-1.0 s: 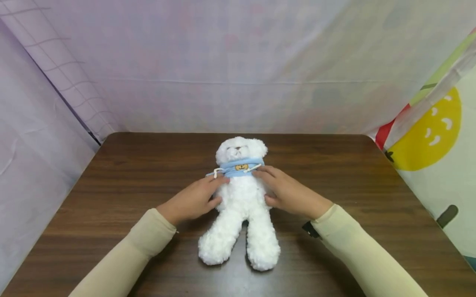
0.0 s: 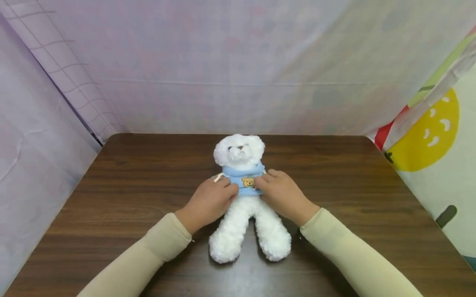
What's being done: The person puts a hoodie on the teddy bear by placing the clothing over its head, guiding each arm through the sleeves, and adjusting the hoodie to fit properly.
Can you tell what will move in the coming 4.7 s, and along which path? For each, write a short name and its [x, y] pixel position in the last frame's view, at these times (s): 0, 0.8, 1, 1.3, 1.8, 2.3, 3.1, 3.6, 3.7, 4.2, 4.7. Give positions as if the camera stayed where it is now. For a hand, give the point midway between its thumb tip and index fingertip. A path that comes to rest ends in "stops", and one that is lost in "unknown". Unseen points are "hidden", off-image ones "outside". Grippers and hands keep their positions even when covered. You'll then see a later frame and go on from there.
light blue toy hoodie: [245, 181] [243, 179] [243, 179] [244, 180] [245, 182] [244, 180] [245, 179] [247, 181] [248, 181] [253, 178] [255, 176]
left hand: [239, 194] [240, 191] [239, 192] [237, 192] [237, 190] [236, 189] [239, 186] [237, 188] [237, 190] [256, 187] [273, 183]
right hand: [266, 188] [266, 189] [266, 190] [266, 191] [267, 189] [267, 191] [265, 183] [274, 184] [273, 186] [281, 178] [280, 184]

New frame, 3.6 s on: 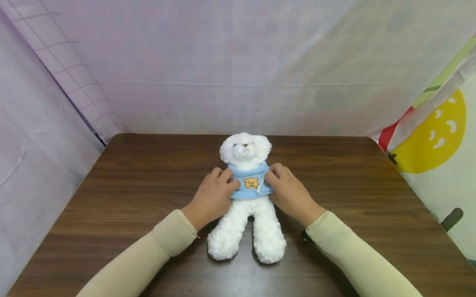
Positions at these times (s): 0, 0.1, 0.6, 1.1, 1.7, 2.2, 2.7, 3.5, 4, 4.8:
white teddy bear: [249, 204] [250, 204] [252, 201] [254, 206] [256, 199] [260, 201] [259, 199] [256, 203] stops
left hand: [239, 189] [239, 191] [258, 188] [275, 184] [266, 190] [267, 193] [265, 192] [263, 195] stops
right hand: [276, 185] [275, 187] [283, 179] [282, 185] [282, 184] [282, 190] [284, 186] [278, 182] [277, 187] [271, 187]

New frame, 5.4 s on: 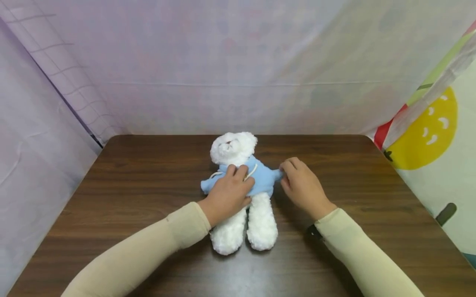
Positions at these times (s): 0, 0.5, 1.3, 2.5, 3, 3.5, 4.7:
right hand: [286, 173] [282, 181] [281, 172] [275, 179] unknown

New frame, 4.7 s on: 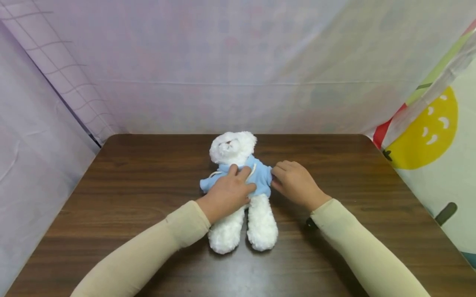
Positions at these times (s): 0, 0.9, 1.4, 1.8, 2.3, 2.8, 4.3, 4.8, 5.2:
white teddy bear: [253, 201] [251, 200] [250, 200] [253, 197] [243, 198] [235, 195] [240, 201] stops
light blue toy hoodie: [251, 177] [250, 176] [250, 177] [250, 175] [242, 177] [237, 177] [234, 179] stops
left hand: [258, 193] [256, 193] [256, 193] [259, 191] [243, 165] [239, 161] [224, 183] [221, 182] [220, 186]
right hand: [278, 176] [282, 177] [292, 166] [290, 166] [266, 175] [260, 180] [250, 180] stops

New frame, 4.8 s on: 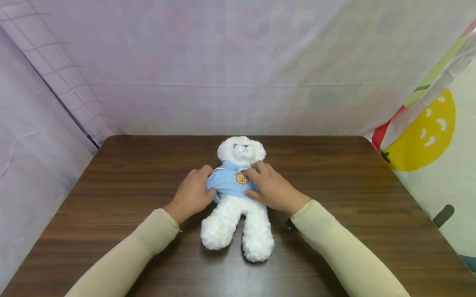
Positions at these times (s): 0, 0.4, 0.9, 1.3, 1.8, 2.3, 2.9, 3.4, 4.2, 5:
left hand: [221, 183] [220, 188] [230, 192] unknown

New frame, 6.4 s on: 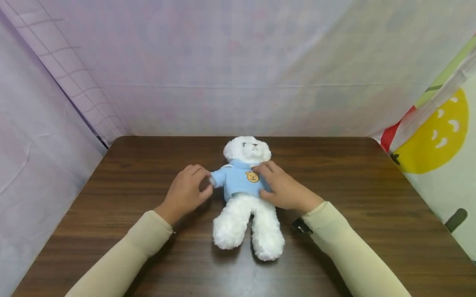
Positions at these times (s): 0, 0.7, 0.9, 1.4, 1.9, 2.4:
left hand: [218, 181] [220, 179] [216, 176] [210, 176] [212, 180] [212, 181]
right hand: [262, 178] [250, 181] [253, 182] [255, 187] [261, 178] [277, 193]

